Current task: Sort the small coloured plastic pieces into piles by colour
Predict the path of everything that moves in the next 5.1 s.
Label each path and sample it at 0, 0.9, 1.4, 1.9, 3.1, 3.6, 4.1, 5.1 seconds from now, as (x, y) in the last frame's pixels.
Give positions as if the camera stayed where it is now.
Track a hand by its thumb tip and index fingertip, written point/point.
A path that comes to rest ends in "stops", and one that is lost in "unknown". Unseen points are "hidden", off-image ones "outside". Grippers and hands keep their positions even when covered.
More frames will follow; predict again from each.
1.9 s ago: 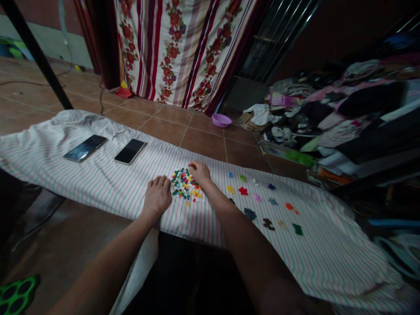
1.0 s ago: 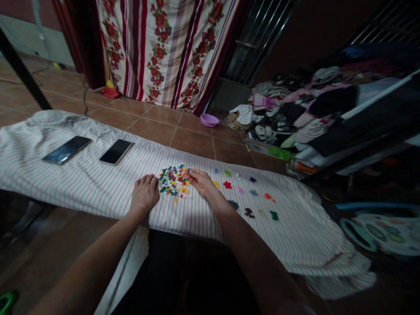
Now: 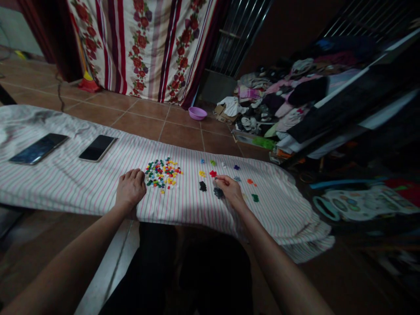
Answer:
small grey plastic piece: (215, 179) (220, 190) hidden hidden hidden hidden hidden hidden
small grey plastic piece: hidden hidden hidden hidden (169, 158) (167, 157) (171, 157) (199, 172)
right hand: (215, 180)/(215, 179) (222, 193)/(218, 191) (211, 186)/(206, 186) (184, 183)/(178, 182) (170, 160)/(169, 161) (169, 159)/(165, 159) (174, 156)/(172, 158) (201, 174)/(198, 173)

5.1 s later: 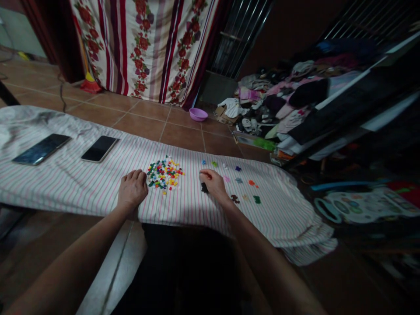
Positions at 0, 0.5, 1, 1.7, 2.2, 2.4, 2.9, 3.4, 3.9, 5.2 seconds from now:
small grey plastic piece: (200, 173) (226, 188) (222, 189) (221, 190) hidden hidden hidden hidden hidden hidden
small grey plastic piece: hidden hidden hidden hidden hidden hidden hidden hidden (159, 161) (177, 169)
right hand: (203, 176)/(199, 174) (227, 190)/(225, 187) (225, 190)/(220, 189) (227, 193)/(219, 188) (228, 192)/(220, 187) (225, 187)/(218, 183) (186, 172)/(178, 170) (166, 161)/(161, 161) (162, 161)/(157, 162) (177, 169)/(177, 169)

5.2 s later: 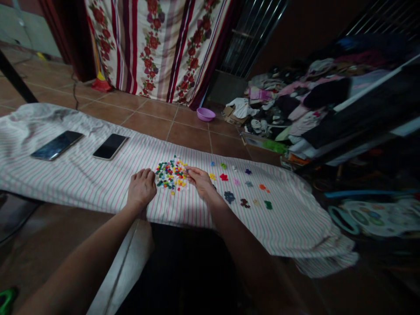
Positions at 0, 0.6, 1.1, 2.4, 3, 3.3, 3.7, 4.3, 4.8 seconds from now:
small grey plastic piece: (186, 170) (235, 184) (230, 190) hidden hidden hidden hidden hidden hidden
small grey plastic piece: hidden hidden hidden hidden hidden hidden hidden (160, 164) (171, 162)
right hand: (186, 170)/(186, 170) (236, 185)/(235, 183) (233, 192)/(228, 190) (221, 179)/(216, 178) (180, 170)/(174, 170) (169, 166)/(162, 165) (167, 163)/(163, 164) (161, 163)/(159, 165) (173, 163)/(171, 162)

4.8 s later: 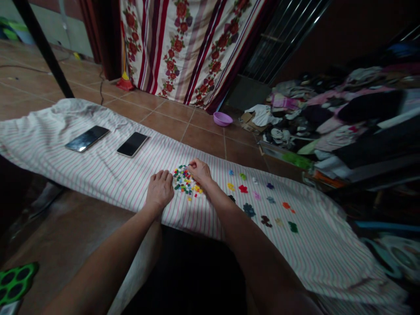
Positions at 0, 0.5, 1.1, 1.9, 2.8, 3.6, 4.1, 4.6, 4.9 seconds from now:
small grey plastic piece: (188, 166) (201, 172) (207, 178) (252, 198) (249, 203) hidden hidden hidden hidden
right hand: (190, 167)/(188, 166) (203, 176)/(201, 174) (211, 182)/(208, 180) (255, 201)/(253, 200) (253, 205)/(247, 203) (255, 208)/(245, 203) (245, 195)/(236, 191) (193, 185)/(186, 183) (183, 180)/(176, 178)

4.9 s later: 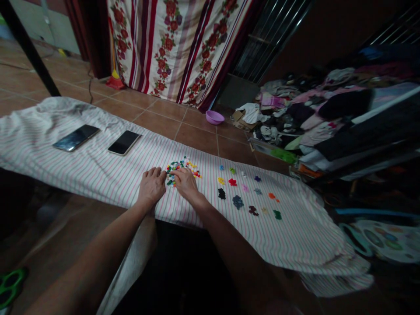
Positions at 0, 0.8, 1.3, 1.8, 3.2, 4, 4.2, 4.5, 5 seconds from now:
small grey plastic piece: hidden (169, 171) (181, 173) (190, 177) (241, 196) (240, 197) hidden hidden hidden
right hand: (175, 175)/(169, 174) (172, 172)/(168, 172) (184, 175)/(180, 173) (194, 181)/(189, 178) (244, 199)/(240, 197) (243, 199)/(237, 198) (243, 199)/(237, 197) (237, 193)/(231, 191) (207, 187)/(200, 185)

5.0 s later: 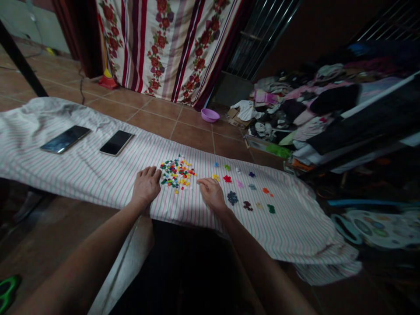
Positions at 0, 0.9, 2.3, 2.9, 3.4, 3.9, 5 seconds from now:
small grey plastic piece: hidden hidden (174, 166) (179, 165) (182, 170) (209, 176) (232, 192)
right hand: (202, 184)/(195, 183) (179, 168)/(172, 167) (176, 165)/(175, 168) (181, 168)/(178, 166) (183, 171)/(183, 170) (210, 179)/(209, 177) (236, 194)/(231, 194)

